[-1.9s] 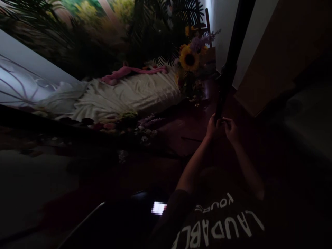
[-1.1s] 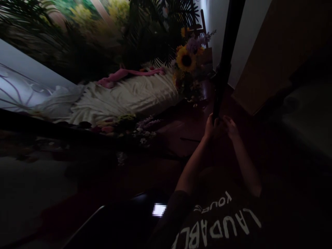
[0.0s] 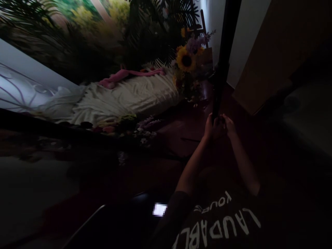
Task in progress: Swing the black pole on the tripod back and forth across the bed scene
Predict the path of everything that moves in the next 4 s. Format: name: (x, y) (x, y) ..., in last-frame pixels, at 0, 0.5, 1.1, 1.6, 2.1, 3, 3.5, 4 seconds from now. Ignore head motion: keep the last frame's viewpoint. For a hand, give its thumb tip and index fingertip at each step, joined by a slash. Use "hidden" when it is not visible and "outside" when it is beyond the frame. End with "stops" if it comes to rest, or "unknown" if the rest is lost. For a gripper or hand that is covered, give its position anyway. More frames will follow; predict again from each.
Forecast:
black telescopic light stand with hanging plug: (221, 82) (221, 81) (220, 103) stops
black telescopic light stand: (98, 142) (98, 142) (98, 142) (98, 142) (101, 135) (98, 133) (96, 134) (99, 129)
left hand: (217, 118)/(215, 113) (217, 118)/(215, 113) (193, 147)/(196, 145) (153, 155)/(150, 153) (153, 150)/(150, 146) (154, 148)/(151, 143) stops
right hand: (223, 114)/(220, 116) (222, 114)/(221, 115) (224, 119)/(229, 119) (194, 134)/(198, 134) (169, 140)/(170, 147) (161, 143)/(160, 146) (156, 152)/(154, 142) (137, 153)/(146, 150)

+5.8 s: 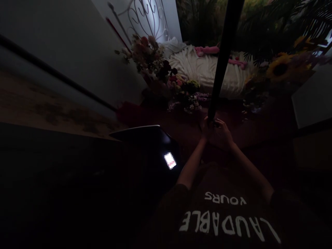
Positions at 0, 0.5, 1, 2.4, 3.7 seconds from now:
black telescopic light stand with hanging plug: (303, 131) (303, 131) (303, 131) (331, 117) (330, 115)
black telescopic light stand: (217, 86) (217, 87) (216, 88) (208, 86) (208, 86)
left hand: (211, 122)/(209, 117) (211, 122)/(209, 117) (211, 121)/(208, 117) (283, 140)/(283, 134) (278, 140)/(279, 134)
right hand: (215, 130)/(215, 122) (218, 127)/(217, 123) (219, 122)/(217, 127) (283, 162)/(280, 162) (284, 146)/(287, 153)

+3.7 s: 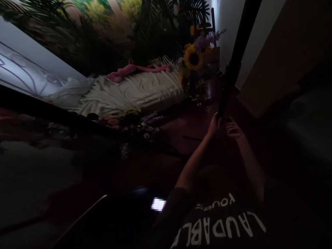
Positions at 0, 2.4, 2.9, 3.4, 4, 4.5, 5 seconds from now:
black telescopic light stand with hanging plug: (229, 82) (229, 83) (229, 83) (229, 83) (228, 84) (223, 104) (223, 104)
left hand: (221, 118)/(220, 112) (222, 120)/(219, 111) (221, 119)/(220, 114) (221, 118)/(220, 114) (222, 118)/(220, 114) (185, 148)/(186, 150) (159, 147)/(156, 145)
right hand: (228, 119)/(232, 123) (213, 113)/(214, 105) (226, 124)/(226, 116) (229, 120)/(229, 114) (226, 117)/(225, 117) (222, 130)/(221, 130) (185, 139)/(184, 141)

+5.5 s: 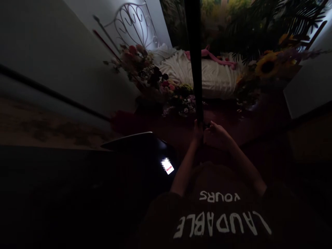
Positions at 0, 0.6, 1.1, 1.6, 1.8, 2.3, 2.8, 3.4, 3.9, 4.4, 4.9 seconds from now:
black telescopic light stand with hanging plug: (293, 122) (293, 122) (293, 122) (293, 122) (293, 122) (293, 122) (293, 122) (293, 122) (293, 122) (293, 122) (310, 107)
right hand: (211, 122)/(209, 127) (209, 123)/(209, 128) (198, 123)/(200, 118) (191, 110)/(191, 110) (188, 97)/(190, 99) (205, 121)/(204, 118) (209, 131)/(207, 125) (209, 122)/(210, 123) (241, 135)/(239, 138) (274, 145)/(274, 144) (283, 142)/(272, 144)

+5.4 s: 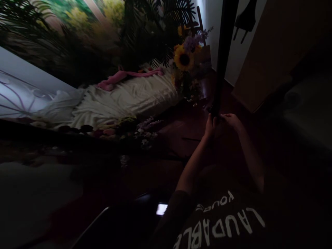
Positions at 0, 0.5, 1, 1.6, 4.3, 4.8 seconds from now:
black telescopic light stand with hanging plug: (220, 80) (220, 80) (219, 80) (219, 79) (219, 99) (219, 99)
black telescopic light stand: (96, 146) (96, 146) (96, 146) (96, 146) hidden (82, 147)
right hand: (221, 116)/(221, 117) (222, 119)/(224, 108) (218, 118)/(220, 110) (213, 95)/(215, 89) (180, 146)/(181, 145) (163, 145)/(165, 148)

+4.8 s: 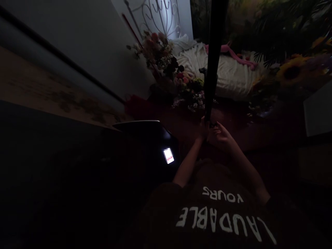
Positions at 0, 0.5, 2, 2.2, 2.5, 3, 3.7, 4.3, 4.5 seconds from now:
right hand: (215, 123)/(215, 126) (213, 126)/(214, 127) (204, 113)/(207, 102) (204, 114)/(209, 102) (205, 114)/(209, 102) (213, 131)/(214, 124) (217, 127)/(217, 124) unknown

